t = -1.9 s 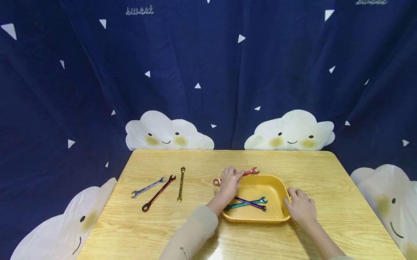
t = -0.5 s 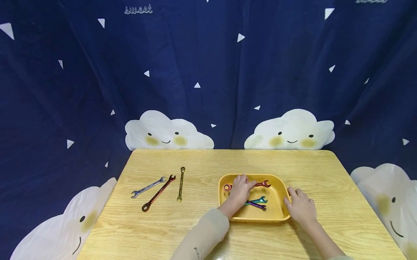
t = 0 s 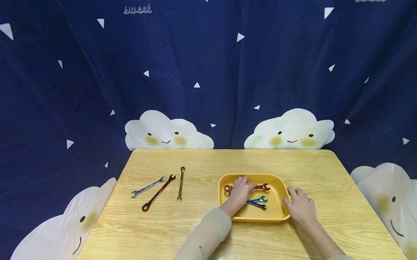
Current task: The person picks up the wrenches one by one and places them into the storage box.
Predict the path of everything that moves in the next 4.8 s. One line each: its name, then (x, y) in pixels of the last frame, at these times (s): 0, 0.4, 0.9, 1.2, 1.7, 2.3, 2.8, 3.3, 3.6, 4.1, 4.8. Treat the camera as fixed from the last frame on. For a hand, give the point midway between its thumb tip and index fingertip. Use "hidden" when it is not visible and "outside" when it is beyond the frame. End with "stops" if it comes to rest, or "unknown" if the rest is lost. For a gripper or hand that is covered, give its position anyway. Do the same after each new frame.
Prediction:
left hand: (257, 187) (257, 190) (257, 191) (257, 191) (257, 191) (256, 191) (258, 191) (259, 193) (259, 192) (253, 188) (242, 180)

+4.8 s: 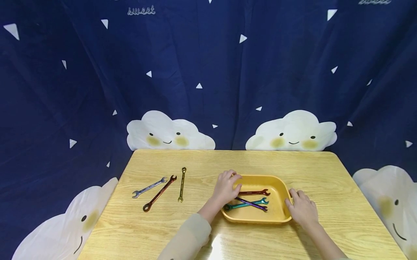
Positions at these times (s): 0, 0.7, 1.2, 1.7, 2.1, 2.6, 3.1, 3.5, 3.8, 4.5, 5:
left hand: (243, 181) (227, 172) (216, 170) (206, 169) (197, 171) (189, 173) (186, 175) stops

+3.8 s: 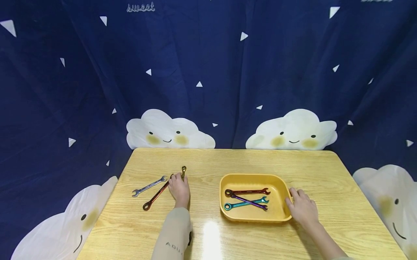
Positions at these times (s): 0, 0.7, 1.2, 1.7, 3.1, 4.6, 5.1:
gold combination wrench: (182, 183) (183, 183) (183, 183) (182, 183) (184, 182) (193, 177) (199, 173)
left hand: (186, 175) (186, 176) (186, 176) (186, 176) (187, 176) (197, 170) (203, 167)

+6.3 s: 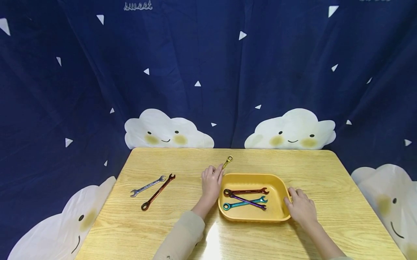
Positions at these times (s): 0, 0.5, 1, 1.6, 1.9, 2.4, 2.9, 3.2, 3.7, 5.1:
gold combination wrench: (218, 172) (228, 178) (237, 183) (246, 192) (249, 197) (252, 202) (251, 207) (250, 209) stops
left hand: (226, 168) (237, 174) (246, 181) (255, 191) (260, 195) (262, 202) (263, 207) (262, 209) (261, 211) (260, 215)

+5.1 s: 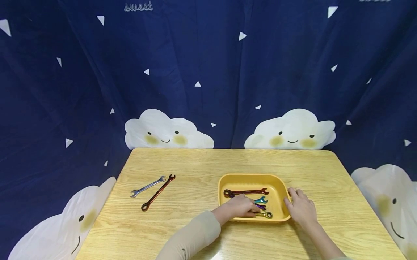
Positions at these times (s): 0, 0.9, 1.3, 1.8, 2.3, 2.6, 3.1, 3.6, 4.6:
left hand: (260, 215) (257, 200) (249, 191) (238, 182) (227, 176) (224, 176) (214, 175) (203, 175) (179, 178)

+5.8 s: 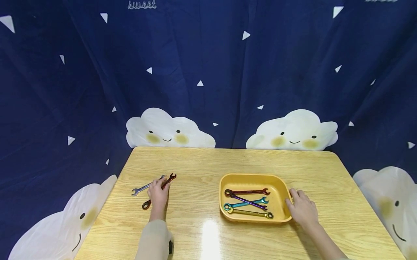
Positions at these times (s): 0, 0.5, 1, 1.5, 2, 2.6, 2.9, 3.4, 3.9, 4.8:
red combination wrench: (160, 191) (160, 191) (160, 191) (160, 191) (159, 192) (160, 192) (160, 192) (162, 191) (166, 189) (179, 181)
left hand: (170, 180) (171, 181) (170, 181) (170, 181) (170, 181) (170, 181) (170, 181) (171, 181) (177, 179) (191, 172)

